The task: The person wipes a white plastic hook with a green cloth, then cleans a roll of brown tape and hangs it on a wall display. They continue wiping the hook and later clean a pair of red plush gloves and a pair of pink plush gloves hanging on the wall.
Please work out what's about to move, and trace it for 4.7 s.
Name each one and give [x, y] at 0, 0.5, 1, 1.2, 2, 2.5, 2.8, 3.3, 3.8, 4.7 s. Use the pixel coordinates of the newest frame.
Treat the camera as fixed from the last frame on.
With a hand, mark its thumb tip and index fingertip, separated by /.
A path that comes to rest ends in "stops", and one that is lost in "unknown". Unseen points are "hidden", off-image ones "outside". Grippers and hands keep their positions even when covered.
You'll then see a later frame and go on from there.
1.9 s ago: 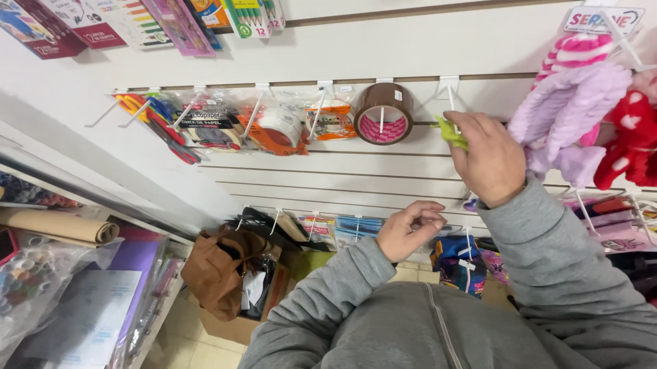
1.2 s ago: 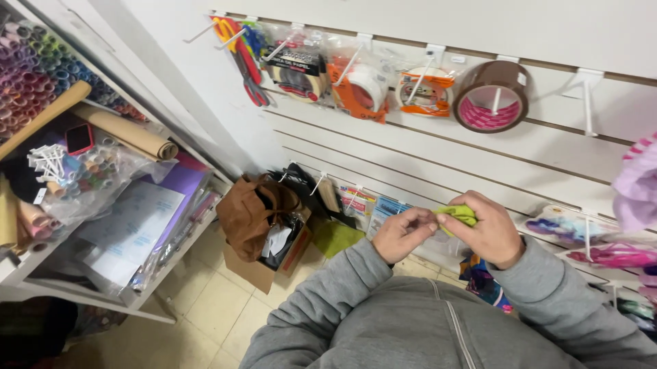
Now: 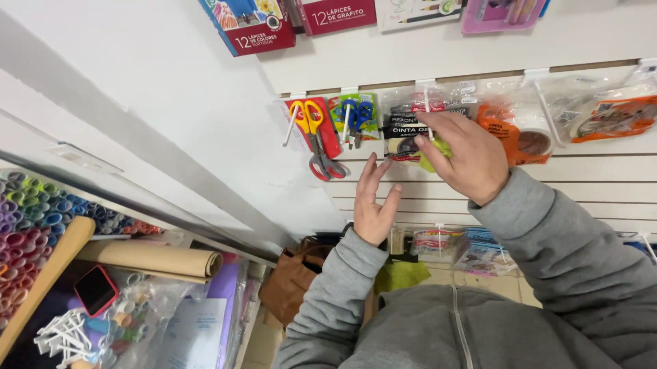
green cloth: [434, 154] [412, 148] [528, 177] [525, 149] [547, 170] [631, 126] [609, 127] [619, 214] outside outside
left hand: [398, 188]/[388, 162] [394, 179]/[386, 150] [407, 204]/[405, 190] [436, 210]/[436, 199] [471, 206]/[471, 199] [526, 212]/[527, 205] [524, 212]/[524, 205] [555, 234]/[558, 226] outside outside
right hand: [419, 142]/[420, 114] [408, 133]/[409, 118] [518, 163]/[546, 158] [518, 137]/[534, 112] [528, 163]/[548, 155] [637, 116]/[644, 97] [609, 117]/[619, 96] [603, 209]/[616, 188] outside outside

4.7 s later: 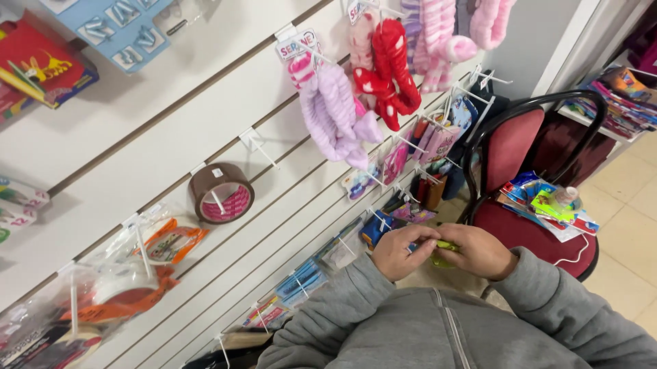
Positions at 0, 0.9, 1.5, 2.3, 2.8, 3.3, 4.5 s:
green cloth: [445, 252] [502, 83] outside outside outside outside outside
left hand: [432, 245]/[435, 234] [468, 87]/[465, 78] [472, 12]/outside [481, 44]/[439, 4] [464, 61]/[429, 18] [445, 72]/[430, 44] [413, 84]/[380, 48]
right hand: [439, 254]/[432, 238] [491, 79]/[490, 71] outside outside outside outside outside

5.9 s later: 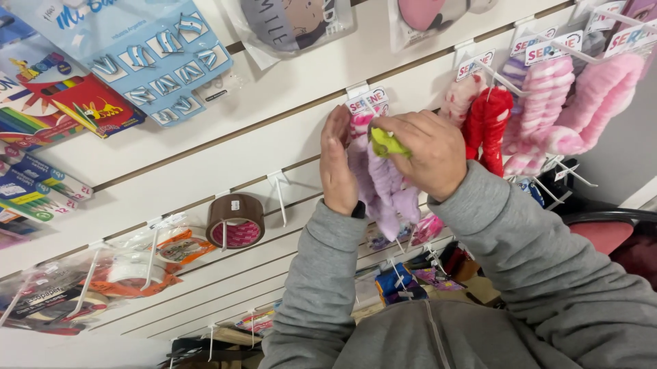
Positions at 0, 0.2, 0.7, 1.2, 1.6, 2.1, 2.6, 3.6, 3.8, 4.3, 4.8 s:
green cloth: [387, 142] [408, 138] [406, 134] [426, 124] [441, 126] [467, 142] [430, 132] [421, 135] [424, 133] [439, 130] [424, 135]
lilac plush headband: [382, 182] [396, 177] [388, 177] [402, 172] [414, 168] [424, 166] [415, 175] [411, 174] [412, 175] [422, 174] [414, 177]
left hand: [329, 140]/[337, 108] [339, 140]/[351, 103] [343, 135]/[352, 102] [364, 122]/[377, 92] [378, 117]/[392, 87] [405, 148]/[391, 126] [394, 152]/[376, 130] [398, 156]/[373, 120] [400, 147]/[374, 102] [409, 147]/[389, 99] [396, 149]/[374, 109]
right hand: [388, 145]/[378, 120] [408, 138]/[398, 114] [405, 136]/[399, 108] [420, 119]/[422, 99] [428, 125]/[434, 100] [448, 139]/[460, 109] [423, 126]/[420, 106] [411, 132]/[413, 111] [414, 132]/[414, 109] [430, 130]/[432, 106] [418, 136]/[416, 114]

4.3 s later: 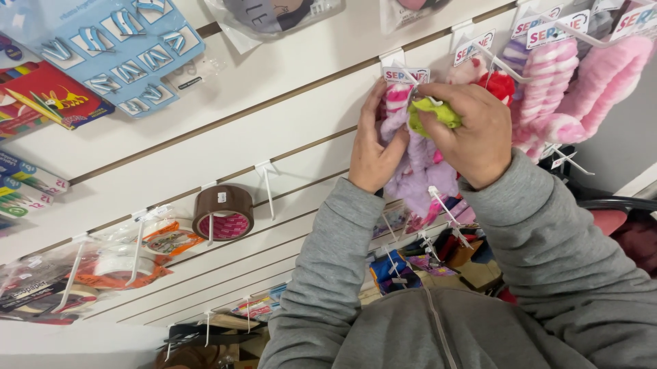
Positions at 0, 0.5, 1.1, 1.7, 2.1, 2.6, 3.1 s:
green cloth: [432, 115] [417, 121] [371, 140] [359, 145] [361, 142] [410, 187] [441, 286]
lilac plush headband: [415, 161] [407, 164] [372, 177] [366, 180] [367, 180] [355, 170] [355, 170]
left hand: [401, 133]/[381, 82] [389, 135]/[366, 93] [354, 148]/[320, 113] [346, 149]/[318, 119] [348, 151]/[322, 110] [344, 199]/[330, 180] [435, 278]/[437, 270]
right hand: [423, 115]/[425, 89] [410, 121]/[408, 98] [366, 144]/[360, 118] [355, 149]/[345, 123] [359, 146]/[351, 119] [396, 189]/[408, 158] [426, 291]/[428, 279]

